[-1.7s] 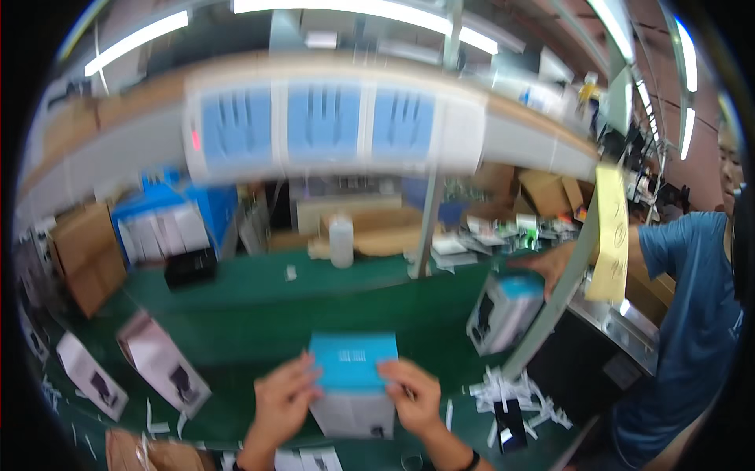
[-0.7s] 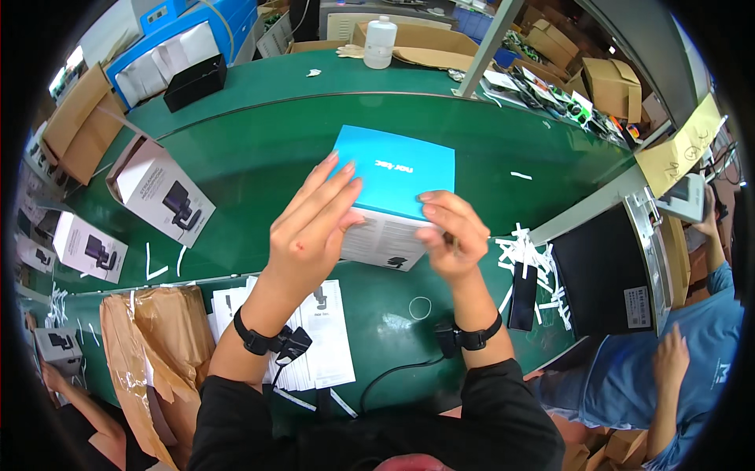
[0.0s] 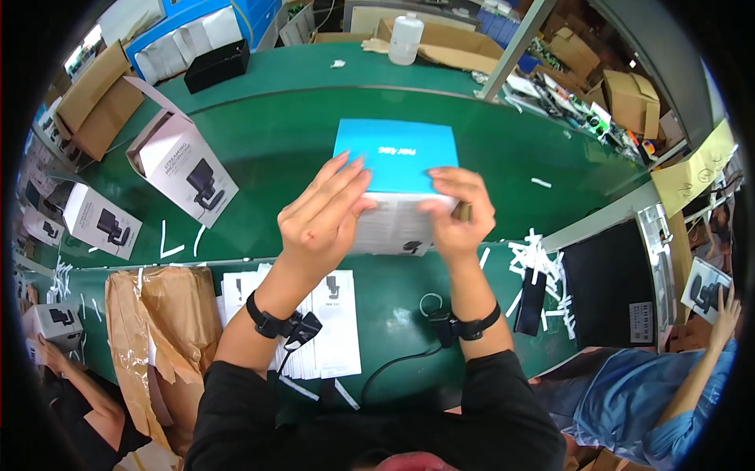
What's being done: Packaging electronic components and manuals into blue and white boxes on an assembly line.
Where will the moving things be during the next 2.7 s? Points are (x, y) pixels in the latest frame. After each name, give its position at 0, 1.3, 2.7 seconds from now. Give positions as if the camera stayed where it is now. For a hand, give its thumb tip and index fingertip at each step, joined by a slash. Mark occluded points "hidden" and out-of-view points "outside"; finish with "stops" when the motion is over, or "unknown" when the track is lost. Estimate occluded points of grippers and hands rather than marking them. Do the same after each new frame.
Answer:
blue and white product box: (395, 185) (411, 179) (414, 170)
left hand: (361, 194)/(365, 172) (376, 180)/(390, 167) unknown
right hand: (413, 198)/(436, 185) (434, 180)/(444, 176) (457, 169)/(459, 169)

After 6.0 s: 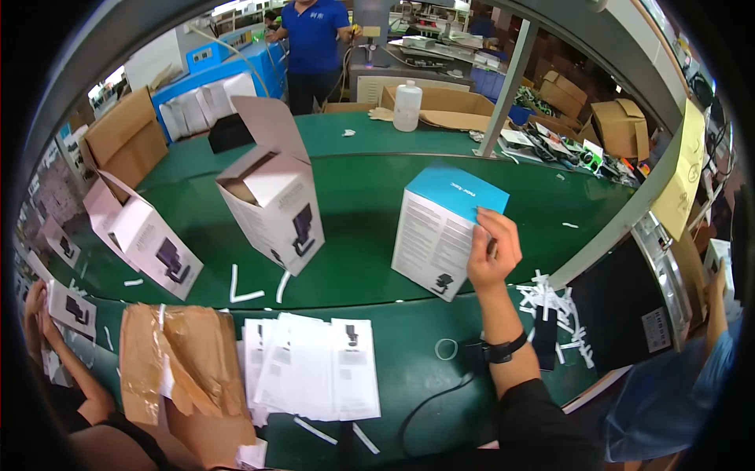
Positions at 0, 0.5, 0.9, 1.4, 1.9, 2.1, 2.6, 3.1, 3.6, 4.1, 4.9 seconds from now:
blue and white product box: (446, 232) (445, 217) (450, 219) (466, 221) stops
blue and white product box: (274, 206) (274, 206) (274, 206) (274, 206) (274, 206) (288, 201) (295, 198) (316, 204) (319, 200) (320, 196) (325, 205)
white folded manual: (354, 367) (354, 367) (354, 367) (357, 364) (313, 335) (300, 329) (295, 327) (293, 177) (243, 145) hidden hidden
small yellow-handled tool: hidden hidden hidden (472, 276) (338, 213) (294, 180) (363, 170) (373, 184) (365, 190) (363, 205) (347, 193)
right hand: (479, 221)/(482, 216) (490, 215)/(487, 207) (491, 212)/(491, 208) (457, 242)/(458, 241) (322, 217)/(338, 196) (287, 185)/(317, 165) (354, 168)/(362, 156) (369, 180)/(374, 181) (363, 192)/(370, 155) (364, 202)/(370, 161) (338, 202)/(345, 197)

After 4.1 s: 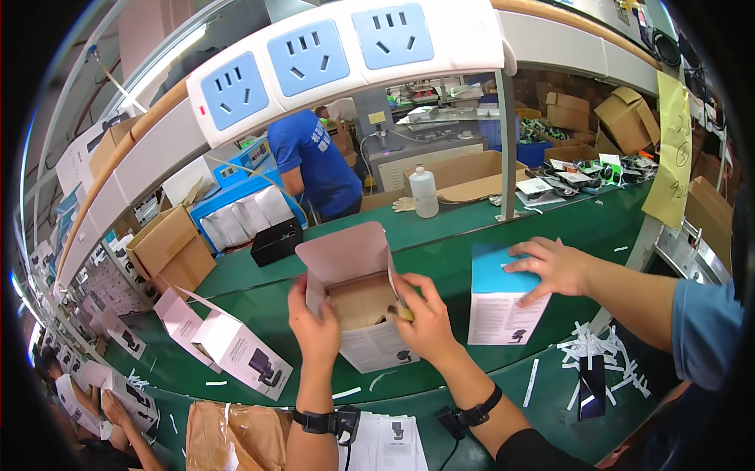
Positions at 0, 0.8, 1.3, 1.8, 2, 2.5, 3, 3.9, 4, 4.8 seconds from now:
blue and white product box: (363, 312) (372, 311) (382, 320) (382, 319) (385, 315) (387, 316) (390, 318) (405, 315) (403, 317) (433, 312)
small yellow-handled tool: (401, 312) (387, 302) (409, 309) (434, 317) (438, 306) (445, 309) (441, 328) hidden hidden (268, 347)
left hand: (320, 302)/(293, 274) (332, 298)/(306, 255) (350, 333)/(342, 296) (366, 329)/(354, 305) (368, 323)/(349, 300) (366, 326)/(361, 315) (389, 335)/(367, 321) (395, 315)/(380, 316) (397, 312)/(381, 313) (368, 441)/(337, 412)
right hand: (402, 308)/(398, 275) (380, 311)/(386, 305) (419, 298)/(434, 288) (407, 329)/(406, 296) (406, 322)/(412, 288) (418, 312)/(416, 297) (409, 339)/(411, 312) (422, 313)/(430, 301) (424, 311)/(433, 298) (255, 355)/(264, 318)

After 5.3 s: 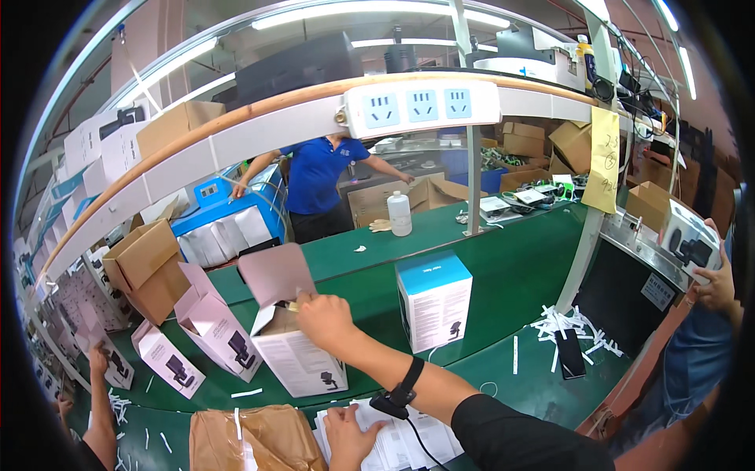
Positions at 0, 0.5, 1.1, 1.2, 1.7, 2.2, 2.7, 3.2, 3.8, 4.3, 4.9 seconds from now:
blue and white product box: (297, 341) (306, 342) (324, 336) (324, 332) (324, 335) (329, 329) (340, 327) (338, 323) (347, 317) (348, 317) (355, 322)
white folded manual: hidden hidden hidden hidden hidden (350, 406) (305, 312) hidden hidden hidden hidden
small yellow-handled tool: (289, 306) (311, 315) (336, 315) (341, 315) (363, 332) (375, 319) (385, 318) (378, 316) (391, 305) (397, 311) (386, 316)
left hand: (388, 427)/(353, 406) (294, 365)/(245, 354) (296, 355)/(263, 342) (350, 393)/(304, 372) (359, 436)/(341, 428) (345, 424)/(324, 415) (300, 322)/(284, 311) (301, 317)/(267, 300) (295, 299)/(281, 283) (316, 280)/(297, 290) (336, 309)/(294, 279)
right hand: (296, 314)/(308, 298) (319, 318)/(326, 315) (345, 317)/(352, 312) (349, 318)/(355, 308) (360, 333)/(357, 304) (372, 322)/(364, 298) (375, 319)/(372, 298) (372, 317)/(371, 295) (375, 299)/(378, 271) (378, 306)/(373, 279) (378, 319)/(368, 310)

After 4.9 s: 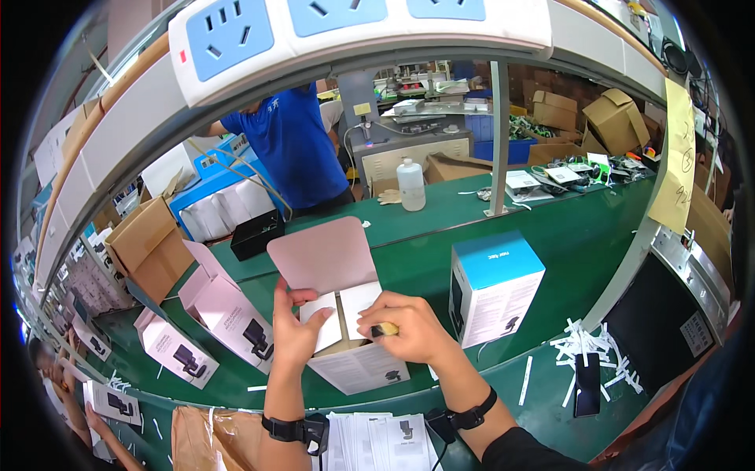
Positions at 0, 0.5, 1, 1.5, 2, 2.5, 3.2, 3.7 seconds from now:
blue and white product box: (348, 330) (356, 336) (360, 340) (370, 334) (372, 334) (370, 336) (381, 334) (385, 327)
small yellow-handled tool: (383, 330) (405, 300) (410, 328) hidden hidden hidden (424, 329) hidden
left hand: (328, 311)/(280, 274) (334, 341)/(311, 309) (351, 354)/(324, 314) (346, 337)/(324, 313) (352, 346)/(344, 323) (356, 357)/(346, 342) (370, 340)/(357, 329) (360, 343)/(356, 330)
right hand: (374, 332)/(361, 322) (377, 304)/(393, 282) (385, 348)/(377, 308) (384, 334)/(385, 309) (392, 328)/(392, 310) (397, 353)/(393, 332) (390, 337)/(396, 313) (409, 310)/(402, 303)

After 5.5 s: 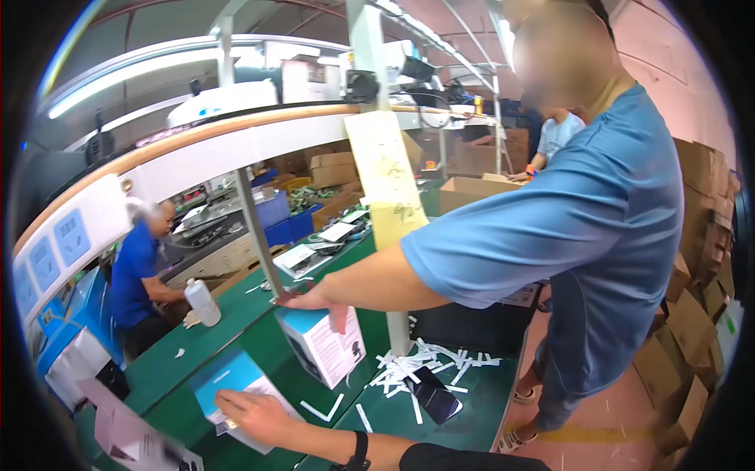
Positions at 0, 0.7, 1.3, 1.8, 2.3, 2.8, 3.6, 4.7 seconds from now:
blue and white product box: (245, 400) (261, 385) stops
blue and white product box: (136, 438) (136, 438) (140, 447) (152, 425) (183, 447) (177, 454) (171, 430) (176, 450)
white folded manual: hidden outside outside outside (136, 409) (130, 415) hidden hidden
small yellow-handled tool: hidden (252, 449) (139, 423) (175, 408) (202, 419) (199, 431) (194, 449) (201, 444)
left hand: outside outside outside outside (157, 442)/(122, 419) (149, 435)/(113, 401) (170, 451)/(141, 428) (153, 444)/(138, 436)
right hand: (235, 414)/(220, 401) (237, 445)/(230, 441) (137, 431)/(145, 405) (175, 405)/(181, 395) (197, 417)/(204, 413) (197, 426)/(203, 422) (200, 451)/(182, 436) (196, 444)/(178, 416)

